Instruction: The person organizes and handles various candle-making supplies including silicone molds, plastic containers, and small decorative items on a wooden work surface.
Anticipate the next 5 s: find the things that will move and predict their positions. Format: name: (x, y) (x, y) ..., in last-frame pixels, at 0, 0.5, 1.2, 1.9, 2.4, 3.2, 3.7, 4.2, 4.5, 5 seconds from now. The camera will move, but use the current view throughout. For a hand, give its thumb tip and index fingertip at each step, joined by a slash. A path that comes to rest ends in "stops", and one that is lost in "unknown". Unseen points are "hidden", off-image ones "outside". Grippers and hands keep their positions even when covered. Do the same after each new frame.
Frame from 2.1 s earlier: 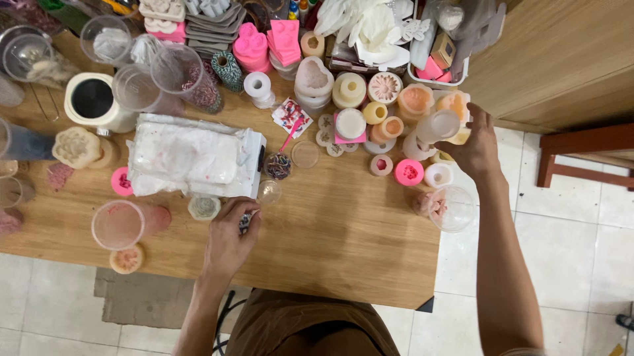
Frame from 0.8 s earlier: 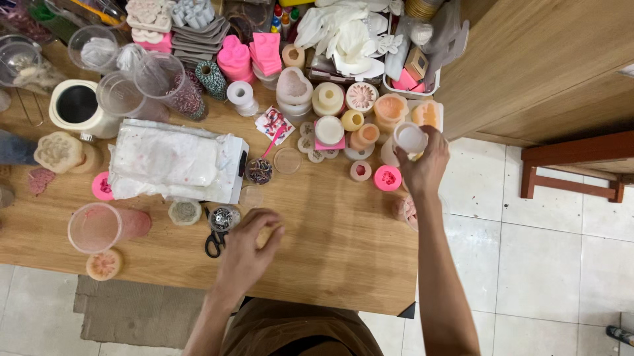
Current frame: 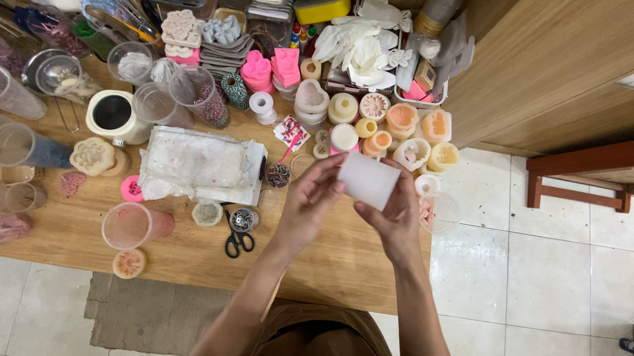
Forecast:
translucent white cylindrical silicone mold: (368, 180) (379, 204) (428, 137) (419, 137) stops
small clear tub of metal wick tabs: (243, 220) (243, 220) (243, 220) (243, 220) (224, 209) (270, 217) (294, 225) (306, 228) (306, 226) (309, 217)
small clear round lid: (269, 199) (269, 199) (269, 199) (269, 199) (260, 200) (263, 216) (293, 226) (305, 230) (304, 227) (308, 216)
left hand: (347, 186)/(351, 157) (375, 234)/(363, 175) (308, 203)/(302, 188) (233, 233)/(225, 223) (235, 227)/(211, 204) (274, 242)/(273, 194) (285, 222)/(287, 191) (302, 238)/(301, 192) (314, 248)/(317, 204) (315, 238)/(315, 199)
right hand: (354, 204)/(381, 159) (414, 191)/(361, 174) (416, 146)/(439, 119) (291, 194)/(295, 186) (259, 219)/(262, 201) (265, 238)/(281, 187) (316, 217)/(308, 202) (326, 212)/(338, 185) (327, 210)/(337, 182) (319, 218)/(341, 174)

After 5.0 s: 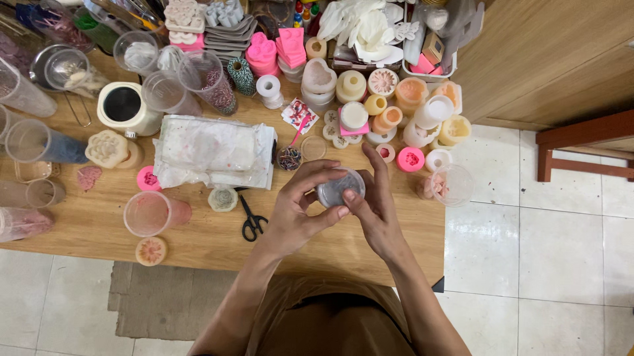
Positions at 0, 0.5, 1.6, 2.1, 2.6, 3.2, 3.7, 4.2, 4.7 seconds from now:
small clear tub of metal wick tabs: (340, 190) (347, 190) (340, 188) (339, 183) (340, 179) (366, 170) stops
small clear round lid: (341, 188) (350, 189) (342, 189) (341, 183) (342, 178) (373, 169) (365, 165) stops
larger clear round lid: (313, 148) (313, 148) (313, 148) (313, 148) (313, 148) (313, 148) (313, 148) (309, 151) (358, 197)
left hand: (345, 211)/(343, 174) (352, 208)/(352, 168) (335, 190)/(320, 142) (324, 170)/(316, 142) (334, 193)/(318, 140) (373, 177)/(360, 156) (329, 170)/(320, 145) (324, 158)/(317, 132) (369, 217)/(361, 172)
right hand: (347, 192)/(365, 149) (370, 172)/(373, 138) (362, 172)/(372, 139) (329, 203)/(370, 133) (362, 183)/(371, 137) (409, 219)/(411, 204) (395, 211)/(394, 193) (383, 213)/(380, 196) (375, 198)/(360, 178)

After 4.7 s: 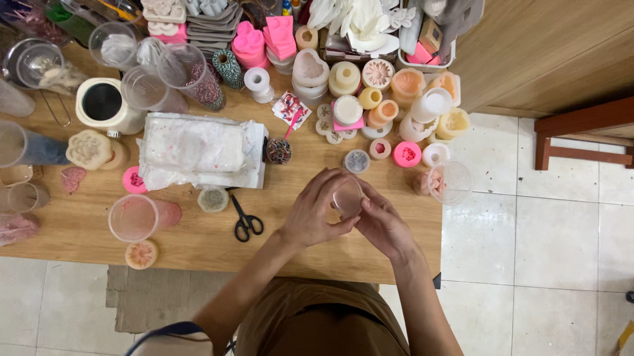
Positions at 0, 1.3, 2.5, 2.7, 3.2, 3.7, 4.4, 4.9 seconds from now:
larger clear round lid: (347, 197) (288, 197) outside outside outside (16, 250) (85, 285) (98, 264)
empty clear plastic tub: (27, 198) (27, 198) (0, 210) outside (28, 229) (58, 244) (118, 275) (124, 256)
left hand: (357, 219)/(348, 173) (201, 244)/(189, 242) (14, 234)/outside (8, 244)/outside (14, 230)/(35, 185) (10, 246)/(26, 200) (90, 304)/(89, 256) (112, 282)/(116, 239)
right hand: (363, 200)/(348, 178) (306, 195)/(294, 178) (15, 265)/(25, 197) outside (26, 259)/(7, 200) (87, 226)/(112, 188) (141, 238)/(146, 202) (142, 250)/(161, 203)

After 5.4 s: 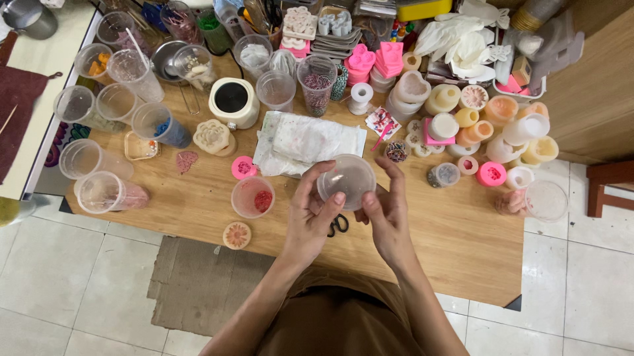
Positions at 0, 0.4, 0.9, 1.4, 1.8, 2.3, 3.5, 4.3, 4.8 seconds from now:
larger clear round lid: (347, 181) (362, 198) (377, 208) (380, 206) (385, 199) (383, 194) (383, 189) (377, 194) (391, 200)
empty clear plastic tub: (347, 184) (361, 200) (375, 209) (379, 208) (384, 201) (383, 196) (383, 191) (377, 198) (389, 206)
left hand: (341, 196)/(335, 167) (354, 209)/(350, 177) (375, 218)/(376, 176) (365, 187)/(366, 192) (380, 202)/(373, 189) (374, 191)/(367, 170) (375, 179)/(372, 157) (378, 176)/(369, 176) (390, 235)/(398, 170)
right hand: (369, 191)/(383, 158) (387, 182)/(371, 161) (388, 184)/(387, 152) (395, 181)/(407, 150) (404, 174)/(412, 145) (402, 172)/(406, 145) (405, 166)/(391, 158) (398, 175)/(386, 170) (401, 175)/(394, 146)

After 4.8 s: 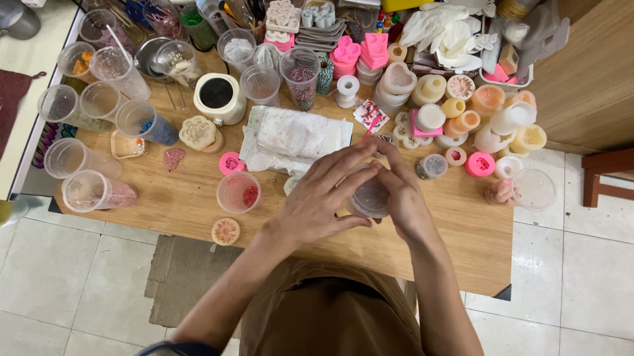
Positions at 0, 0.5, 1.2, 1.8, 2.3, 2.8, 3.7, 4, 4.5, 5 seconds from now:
larger clear round lid: (371, 192) (358, 174) (359, 188) (365, 187) (379, 185) (383, 174) (380, 180) (378, 174) (375, 155) (381, 165)
empty clear plastic tub: (369, 199) (357, 191) (358, 204) (363, 202) (376, 199) (382, 194) (377, 196) (377, 191) (374, 175) (376, 181)
left hand: (370, 227)/(375, 162) (349, 216)/(361, 168) (357, 223)/(362, 181) (355, 218)/(371, 175) (377, 211)/(384, 168) (380, 217)/(385, 167) (377, 215)/(382, 174) (382, 219)/(374, 172) (374, 201)/(357, 149) (370, 206)/(364, 146)
right hand: (381, 167)/(374, 138) (397, 188)/(393, 138) (372, 232)/(384, 184) (367, 224)/(384, 184) (397, 197)/(401, 184) (416, 207)/(403, 150) (401, 190)/(398, 169) (412, 182)/(405, 169) (416, 201)/(408, 152) (384, 204)/(408, 164)

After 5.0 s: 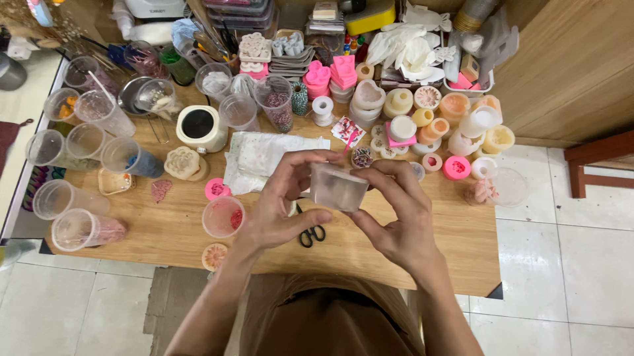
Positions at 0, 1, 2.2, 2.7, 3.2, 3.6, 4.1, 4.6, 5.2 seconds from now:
larger clear round lid: (341, 174) (354, 163) (364, 159) (368, 157) (380, 158) (376, 162) (368, 171) (359, 177) (350, 185)
empty clear plastic tub: (338, 189) (355, 179) (365, 174) (372, 171) (385, 171) (379, 177) (370, 187) (359, 194) (348, 199)
left hand: (333, 212)/(322, 158) (356, 202)/(346, 156) (369, 197)/(356, 142) (374, 193)/(352, 144) (382, 194)/(361, 160) (373, 200)/(370, 167) (363, 210)/(375, 175) (353, 215)/(368, 177) (342, 215)/(356, 182)
right hand: (351, 210)/(366, 171) (358, 200)/(371, 160) (369, 193)/(379, 160) (374, 189)/(377, 159) (389, 193)/(374, 163) (380, 197)/(378, 169) (367, 206)/(379, 172) (360, 214)/(374, 177) (350, 219)/(369, 183)

